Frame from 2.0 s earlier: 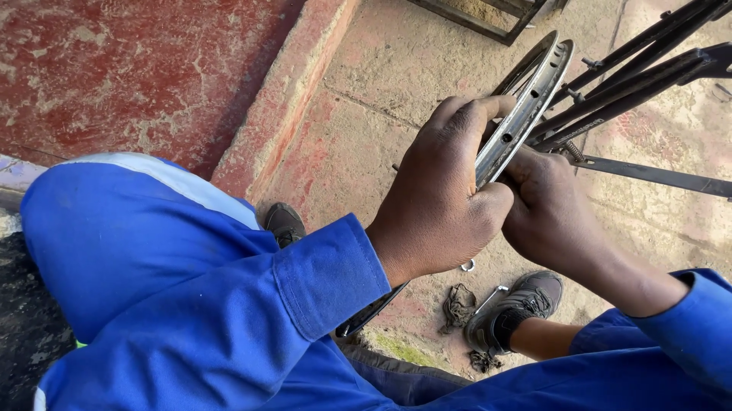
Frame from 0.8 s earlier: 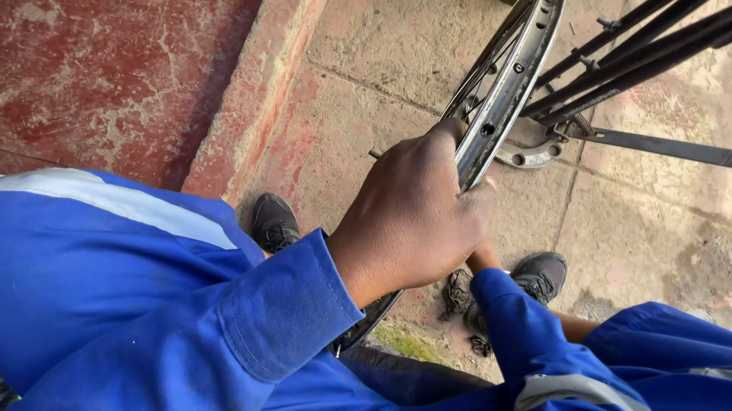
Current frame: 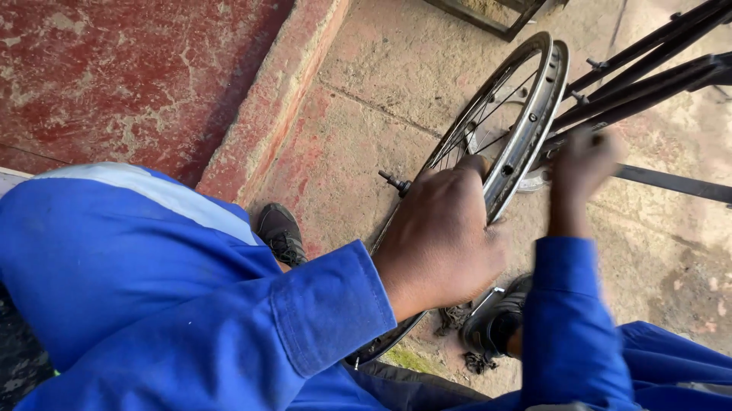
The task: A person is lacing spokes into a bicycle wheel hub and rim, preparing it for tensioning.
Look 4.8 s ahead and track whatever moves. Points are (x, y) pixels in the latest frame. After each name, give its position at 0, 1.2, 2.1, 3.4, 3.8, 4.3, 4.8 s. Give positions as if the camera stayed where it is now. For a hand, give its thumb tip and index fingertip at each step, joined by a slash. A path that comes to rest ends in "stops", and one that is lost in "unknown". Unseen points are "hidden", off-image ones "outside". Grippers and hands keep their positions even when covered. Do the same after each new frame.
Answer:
bicycle wheel: (448, 196) (452, 225) stops
left hand: (495, 225)/(481, 206) (509, 263)/(491, 224) (509, 265)/(495, 218) (507, 265)/(492, 217) (504, 262)/(492, 224) (505, 263)/(493, 225) (510, 272)/(499, 213)
right hand: (589, 136)/(584, 154) (528, 199)/(526, 209) (515, 201)/(515, 212) (508, 190)/(536, 197) (521, 195)/(541, 208) (503, 197)/(539, 207) (535, 211)/(535, 223)

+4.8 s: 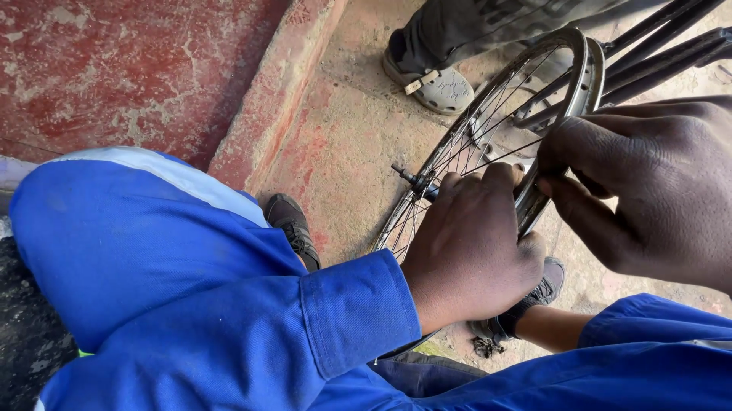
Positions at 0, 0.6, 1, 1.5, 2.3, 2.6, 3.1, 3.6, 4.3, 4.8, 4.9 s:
bicycle wheel: (472, 194) (472, 192) (472, 191) (470, 191) (467, 189) (461, 188) (460, 188) (463, 187) (443, 163) (448, 144) (449, 145)
left hand: (530, 238)/(517, 182) (528, 233)/(512, 189) (526, 234)/(510, 200) (523, 231)/(515, 184) (521, 225)/(513, 183) (520, 222)/(502, 178) (517, 223)/(505, 177) (520, 220)/(503, 176) (485, 118)/(452, 108) (486, 107)/(458, 103) (489, 108)/(461, 103)
right hand: (557, 174)/(557, 186) (565, 177)/(565, 177) (550, 168)/(585, 179) (563, 171)/(567, 172) (551, 161)/(558, 160) (542, 160)/(551, 158) (533, 155)/(552, 158) (532, 151)/(559, 163) (484, 225)/(491, 212) (465, 238)/(467, 236) (465, 238)/(465, 240)

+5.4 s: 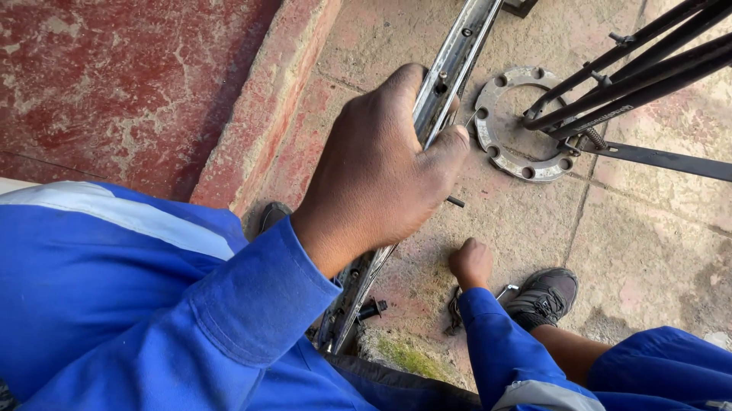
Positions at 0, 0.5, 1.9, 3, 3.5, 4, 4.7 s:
bicycle wheel: (403, 180) (398, 169) (400, 164) (434, 141) (433, 139) (420, 139) (424, 146)
left hand: (449, 131)/(419, 127) (417, 73)/(386, 96) (437, 71)/(430, 76) (371, 99)/(363, 107) (454, 98)/(438, 75) (439, 65)/(415, 56) (459, 79)/(434, 69)
right hand: (464, 254)/(464, 258) (465, 260)/(467, 260) (454, 137)/(452, 154) (457, 127)/(449, 156) (413, 137)/(406, 155) (493, 113)/(473, 108) (439, 136)/(457, 149)

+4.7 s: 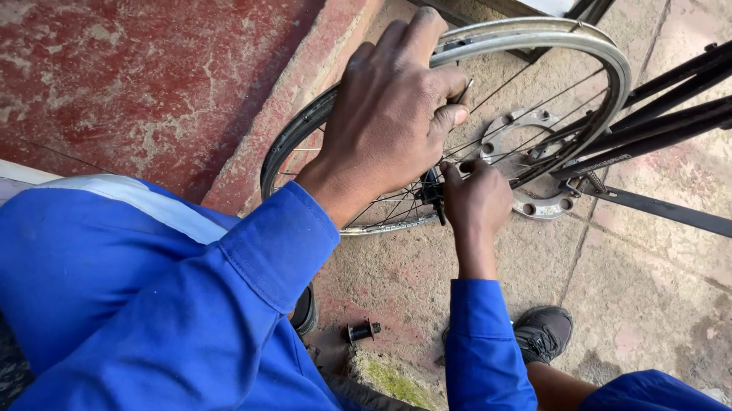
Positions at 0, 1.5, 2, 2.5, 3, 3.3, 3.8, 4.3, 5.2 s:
bicycle wheel: (430, 171) (415, 164) (421, 168) (420, 168) (417, 165) (418, 165) (423, 171) (416, 168) (410, 165)
loose silver spoke: hidden hidden (469, 172) (479, 164) (483, 174) (468, 166) (481, 155) (463, 158) (461, 157)
left hand: (466, 115)/(445, 104) (438, 91)/(415, 92) (442, 89)/(422, 89) (433, 86)/(413, 86) (421, 82)/(406, 86) (421, 83)/(410, 85) (440, 91)/(425, 91) (437, 85)/(416, 90) (422, 74)/(400, 83)
right hand: (444, 164)/(461, 179) (438, 163)/(432, 155) (471, 168)/(470, 184) (453, 171)/(468, 181) (465, 172)/(462, 184) (454, 174)/(453, 189) (462, 159)/(444, 161) (449, 164)/(449, 168) (428, 175)/(432, 174)

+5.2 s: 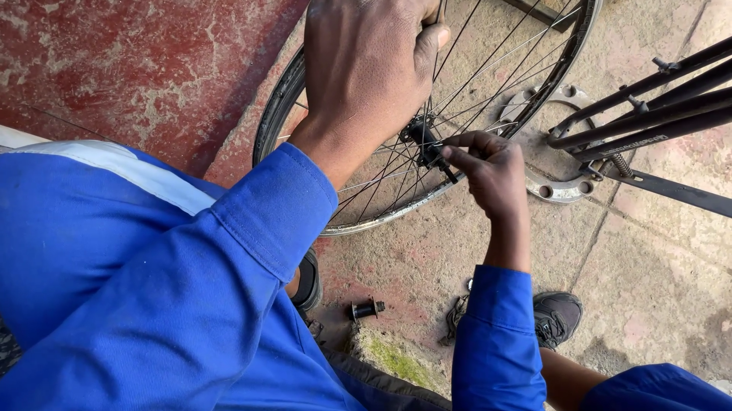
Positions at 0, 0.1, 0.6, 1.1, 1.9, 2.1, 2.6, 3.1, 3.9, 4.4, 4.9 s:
bicycle wheel: (424, 137) (424, 136) (430, 136) (440, 143) (442, 146) (443, 147) (449, 156) (442, 157) (427, 173) (432, 185) (424, 182)
loose silver spoke: (480, 131) (479, 133) (490, 136) (504, 138) (526, 160) (535, 161) (524, 187) (533, 204) (495, 207) (491, 221) (476, 242)
left hand: (444, 29)/(418, 39) (443, 29)/(416, 40) (462, 48)/(446, 40) (453, 38)/(447, 10) (479, 65)/outside (480, 62)/outside (511, 83)/(577, 23) (522, 97)/(578, 43) (506, 117)/(567, 67) (519, 146)/(594, 99) (526, 124)/(581, 70)
right hand: (443, 150)/(447, 149) (437, 156)/(441, 152) (425, 138)/(425, 142) (491, 135)/(501, 165) (467, 128)/(471, 138) (452, 138)/(457, 150) (423, 167)/(440, 183) (424, 162)/(418, 157) (391, 160)/(428, 180) (425, 145)/(441, 169) (491, 175)/(488, 197)

